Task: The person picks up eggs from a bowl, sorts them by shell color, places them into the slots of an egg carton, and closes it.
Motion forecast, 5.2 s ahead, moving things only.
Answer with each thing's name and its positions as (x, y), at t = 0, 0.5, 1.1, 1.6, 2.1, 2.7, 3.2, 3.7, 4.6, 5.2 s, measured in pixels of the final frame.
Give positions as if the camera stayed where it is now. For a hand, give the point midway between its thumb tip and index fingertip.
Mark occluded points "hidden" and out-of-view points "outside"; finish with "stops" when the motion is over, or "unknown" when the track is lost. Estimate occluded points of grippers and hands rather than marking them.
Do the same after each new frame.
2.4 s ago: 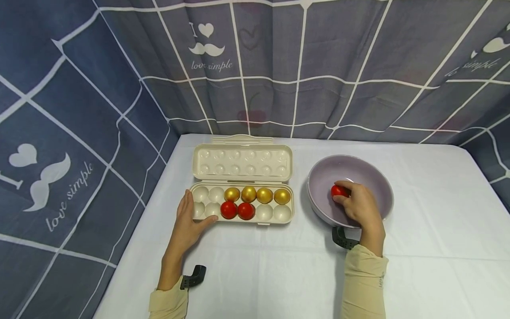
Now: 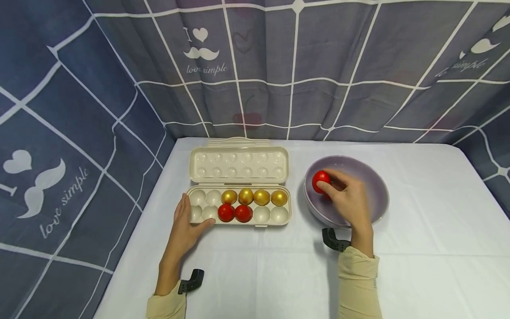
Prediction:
red egg: (321, 182) (311, 182) (296, 183) (274, 189) (266, 199) (257, 210) stops
right hand: (319, 178) (308, 179) (293, 181) (270, 188) (261, 200) (250, 216) (253, 217) (253, 217) (260, 204) (276, 187)

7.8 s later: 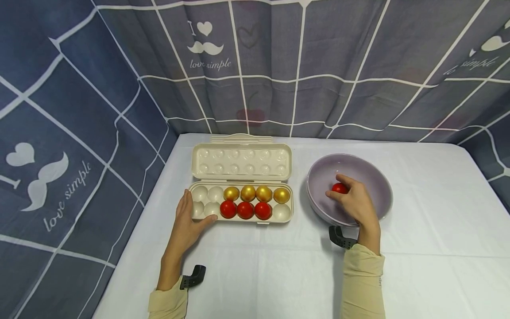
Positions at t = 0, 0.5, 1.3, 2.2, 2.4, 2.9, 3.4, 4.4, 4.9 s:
red egg: (339, 191) (338, 193) (335, 190) (335, 179) (332, 180) (323, 181) (305, 184) (278, 206) (277, 209)
right hand: (333, 185) (335, 191) (330, 189) (333, 175) (331, 175) (320, 178) (301, 182) (273, 208) (272, 213)

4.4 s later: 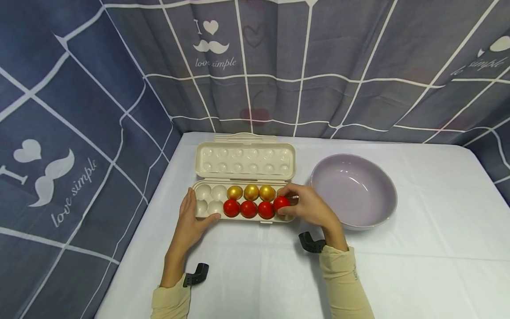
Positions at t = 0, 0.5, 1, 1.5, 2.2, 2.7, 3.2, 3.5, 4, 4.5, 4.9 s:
cream egg carton lid: (245, 160) (245, 160) (245, 160) (245, 160) (245, 160) (245, 160) (245, 160) (245, 160) (246, 159) (242, 163) (240, 176)
right hand: (277, 207) (276, 212) (276, 212) (276, 211) (276, 197) (286, 175) (288, 167) (293, 149) (286, 148) (283, 155) (277, 181)

